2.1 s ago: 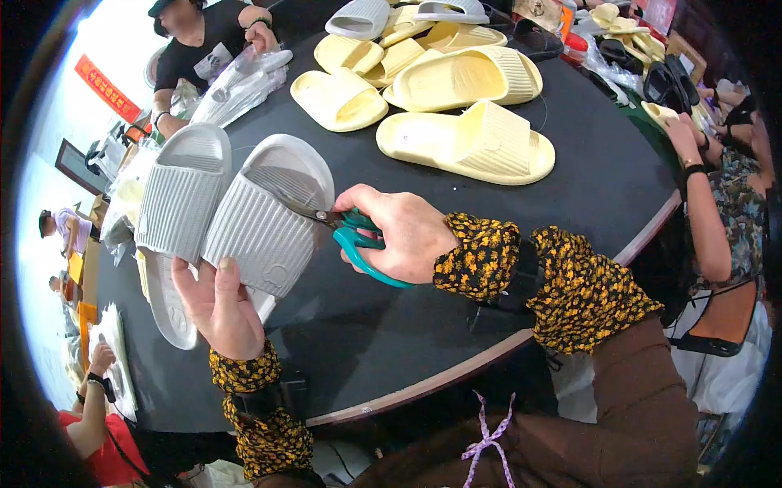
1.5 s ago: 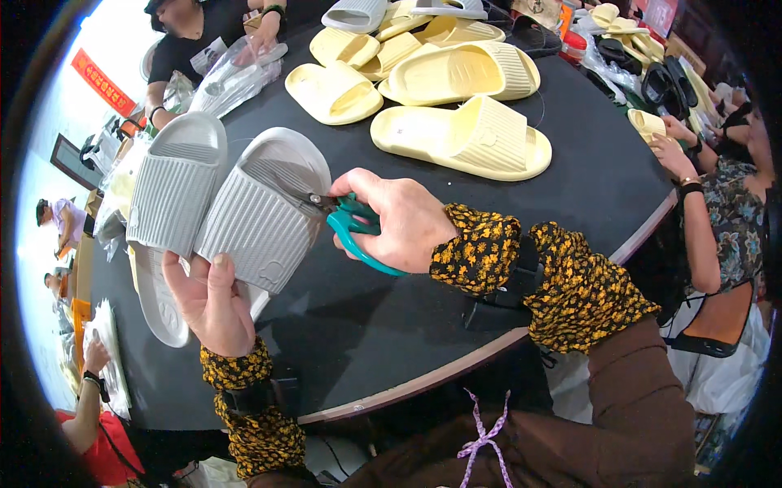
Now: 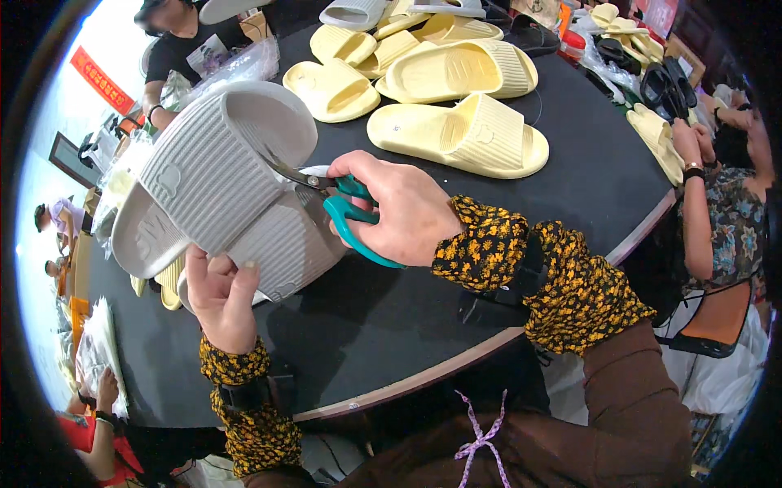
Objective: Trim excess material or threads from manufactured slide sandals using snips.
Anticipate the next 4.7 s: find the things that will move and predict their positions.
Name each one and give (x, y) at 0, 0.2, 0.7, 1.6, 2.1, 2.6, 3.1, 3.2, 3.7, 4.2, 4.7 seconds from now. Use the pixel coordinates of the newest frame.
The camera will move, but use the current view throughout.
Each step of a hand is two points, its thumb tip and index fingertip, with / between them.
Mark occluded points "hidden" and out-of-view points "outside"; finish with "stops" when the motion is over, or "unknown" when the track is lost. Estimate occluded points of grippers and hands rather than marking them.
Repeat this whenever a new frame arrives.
teal-handled snips: (336, 193) (338, 192) (333, 192) (341, 183) (333, 191) (334, 204) (334, 205) (336, 203) (343, 192) (345, 185) (331, 176)
pair of gray slide sandals: (232, 201) (230, 202) (233, 194) (235, 195) (231, 209) (233, 212) (239, 205) (241, 205) (249, 199) (265, 196) (362, 120)
left hand: (246, 265)/(210, 221) (250, 269)/(214, 220) (256, 275)/(221, 224) (261, 277)/(228, 225) (242, 270)/(206, 221) (248, 269)/(214, 219) (247, 268)/(214, 218) (247, 268)/(215, 217) (252, 263)/(222, 210) (250, 252)/(225, 203) (314, 163)/(312, 139)
right hand: (339, 220)/(340, 175) (338, 221)/(339, 174) (332, 228)/(334, 171) (331, 216)/(334, 160) (331, 227)/(331, 173) (338, 228)/(336, 184) (335, 225)/(332, 184) (337, 222)/(333, 179) (339, 214)/(339, 168) (338, 204)/(344, 159) (321, 201)/(332, 140)

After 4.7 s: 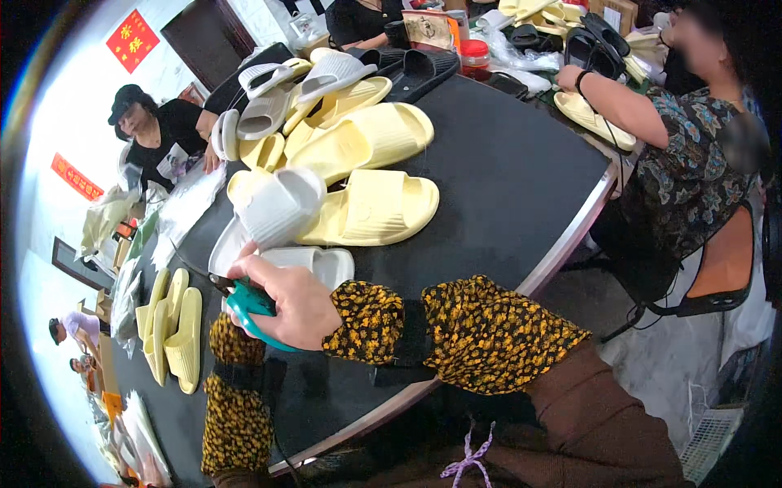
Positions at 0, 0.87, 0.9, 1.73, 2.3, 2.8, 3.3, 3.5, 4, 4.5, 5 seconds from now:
teal-handled snips: (242, 296) (285, 227) (287, 226) (287, 243) (301, 241) (295, 246) (291, 240) (293, 246) (290, 256) stops
pair of gray slide sandals: (281, 226) (411, 142) (413, 143) (351, 176) stops
gray slide sandal: hidden hidden hidden (151, 332) (151, 332) (151, 332) (151, 332) (151, 332) (168, 308) (157, 292) (83, 226)
gray slide sandal: hidden hidden hidden (163, 369) (163, 369) (163, 369) (163, 369) (163, 369) (163, 369) (163, 369) (162, 341)
left hand: (257, 269)/(256, 246) (406, 167)/(388, 138) (405, 167)/(385, 140) (143, 486)/outside outside outside outside (268, 384)/(288, 375) (172, 335)/(144, 312) (128, 312)/(137, 318) (67, 280)/(84, 275)
right hand: (241, 314)/(235, 272) (269, 257)/(271, 208) (273, 254)/(276, 205) (275, 262)/(275, 230) (287, 257)/(282, 220) (279, 263)/(276, 224) (279, 261)/(280, 226) (284, 271)/(285, 235) (277, 272)/(277, 243) (282, 272)/(277, 242) (277, 276)/(277, 244)

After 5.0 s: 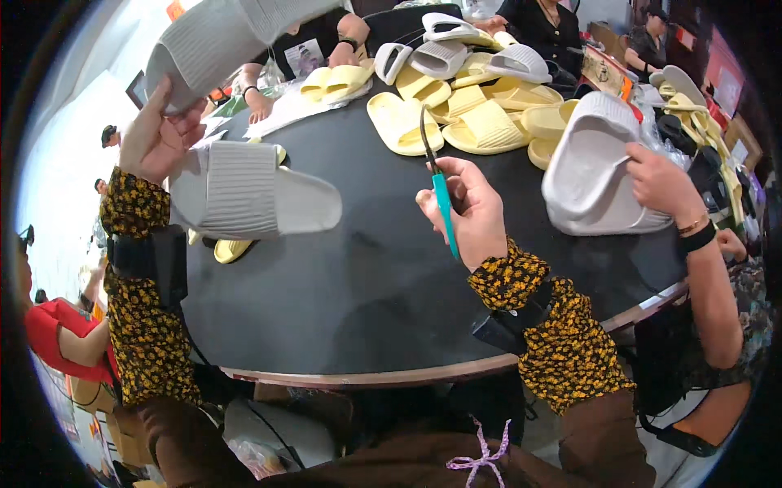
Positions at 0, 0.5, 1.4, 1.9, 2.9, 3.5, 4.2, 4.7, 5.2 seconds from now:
teal-handled snips: (440, 187) (458, 176) (424, 199) (413, 210) (367, 270) (372, 264) (379, 248) stops
gray slide sandal: (226, 37) (296, 24) (330, 190) stops
gray slide sandal: (254, 192) (396, 145) (385, 212) stops
thin clear plastic tie: hidden hidden (324, 263) (353, 247) (321, 229) (330, 232) (298, 229) (174, 368) (263, 424)
left hand: (166, 79)/(186, 87) (255, 74)/(287, 71) (304, 251)/(311, 254) (336, 238)/(346, 234) (297, 223)/(307, 222) (305, 228)/(318, 225) (274, 226)/(286, 223) (189, 369)/(195, 362) (281, 424)/(283, 421)
right hand: (421, 197)/(434, 170) (434, 187)/(450, 155) (409, 217)/(417, 194) (399, 220)/(404, 190) (361, 280)/(357, 284) (361, 272)/(362, 279) (369, 261)/(371, 265) (374, 253)/(375, 254) (370, 253)/(370, 251)

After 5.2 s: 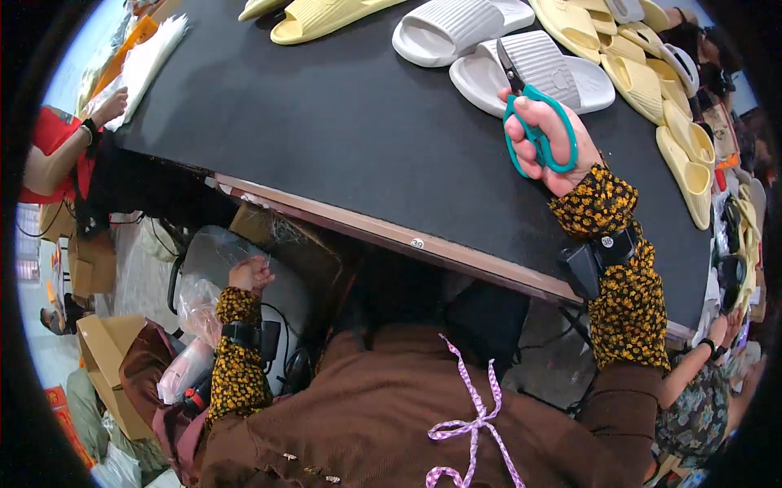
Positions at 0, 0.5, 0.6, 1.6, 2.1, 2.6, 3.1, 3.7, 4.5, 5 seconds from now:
teal-handled snips: (523, 98) (517, 98) (516, 100) (512, 103) (512, 105) (511, 106) (513, 106) (521, 101) (575, 74) (568, 76)
left hand: (258, 258)/(261, 255) (280, 265)/(278, 262) (279, 264)/(280, 258) (698, 422)/(699, 424) (702, 419)/(706, 420) (705, 426)/(710, 425) (705, 441)/(710, 438) unknown
right hand: (522, 100)/(505, 100) (509, 107)/(500, 105) (502, 111)/(495, 108) (504, 111)/(495, 106) (501, 115)/(492, 109) (502, 114)/(492, 109) (505, 114)/(494, 111) (510, 106)/(499, 98) (565, 80)/(585, 63) (558, 82)/(575, 63)

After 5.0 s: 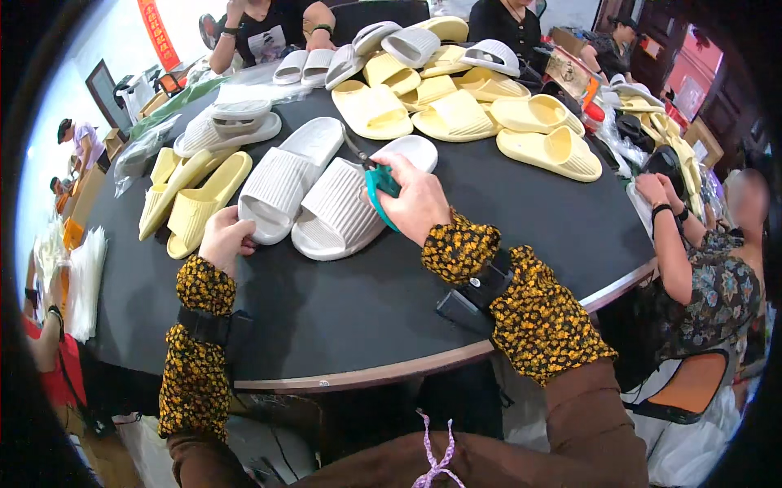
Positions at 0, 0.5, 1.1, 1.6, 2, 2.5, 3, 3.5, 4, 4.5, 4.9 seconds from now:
teal-handled snips: (375, 178) (367, 186) (345, 286) (339, 264) (375, 174) (380, 181) (381, 181) (383, 195) (387, 197) (409, 172) (412, 171)
gray slide sandal: (286, 179) (233, 197) (254, 208) (278, 213) (271, 198) (338, 142) (473, 174) stops
gray slide sandal: (347, 203) (329, 210) (336, 331) (339, 324) (346, 233) (435, 132) (542, 159) stops
gray slide sandal: (240, 112) (240, 112) (240, 112) (240, 112) (240, 112) (240, 112) (240, 112) (240, 112) (244, 116) (314, 176) (302, 206)
gray slide sandal: (222, 133) (222, 133) (222, 133) (222, 133) (222, 133) (222, 133) (222, 133) (222, 133) (241, 135) (240, 169) (279, 198)
left hand: (252, 224)/(255, 217) (171, 203)/(178, 188) (207, 151)/(219, 150) (260, 148)/(271, 154) (215, 162)/(230, 157) (274, 140)/(286, 130) (271, 129)/(263, 117) (218, 131)/(211, 100) (231, 134)/(234, 117) (280, 212)/(286, 178) (238, 221)/(243, 203)
right hand: (369, 191)/(375, 161) (357, 204)/(365, 167) (355, 319)/(319, 270) (350, 284)/(319, 247) (363, 198)/(371, 149) (363, 200)/(375, 159) (363, 199)/(375, 165) (364, 214)/(374, 182) (364, 211)/(375, 179) (387, 176)/(400, 155) (391, 176)/(401, 157)

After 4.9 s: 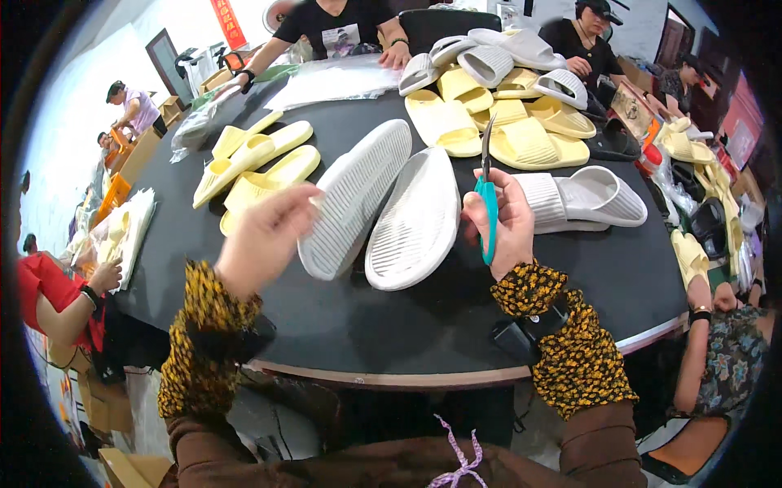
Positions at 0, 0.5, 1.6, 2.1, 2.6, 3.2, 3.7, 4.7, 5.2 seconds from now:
teal-handled snips: (485, 193) (476, 201) (464, 199) (466, 195) (467, 192) (469, 193) (461, 188) (399, 249) (401, 296)
gray slide sandal: (413, 220) (413, 220) (413, 220) (353, 210) (346, 122) (368, 97) (324, 152) (307, 234) (307, 234)
gray slide sandal: (354, 198) (328, 182) (328, 182) (353, 190) (379, 199) (401, 197) (371, 239) stops
pale yellow slide sandal: (248, 159) (261, 149) (332, 134) (334, 125) stops
thin clear plastic tie: hidden (309, 239) hidden hidden hidden hidden hidden (334, 297) (328, 304)
left hand: (307, 212)/(314, 195) (224, 184)/(225, 166) (338, 135)/(334, 108) (315, 221)/(315, 175) (274, 129)/(275, 97) (296, 89)/(299, 67) (271, 168)/(273, 146) (329, 304)/(328, 288) (320, 319)/(325, 317)
right hand: (466, 195)/(476, 177) (455, 204)/(468, 183) (446, 206)/(458, 185) unknown

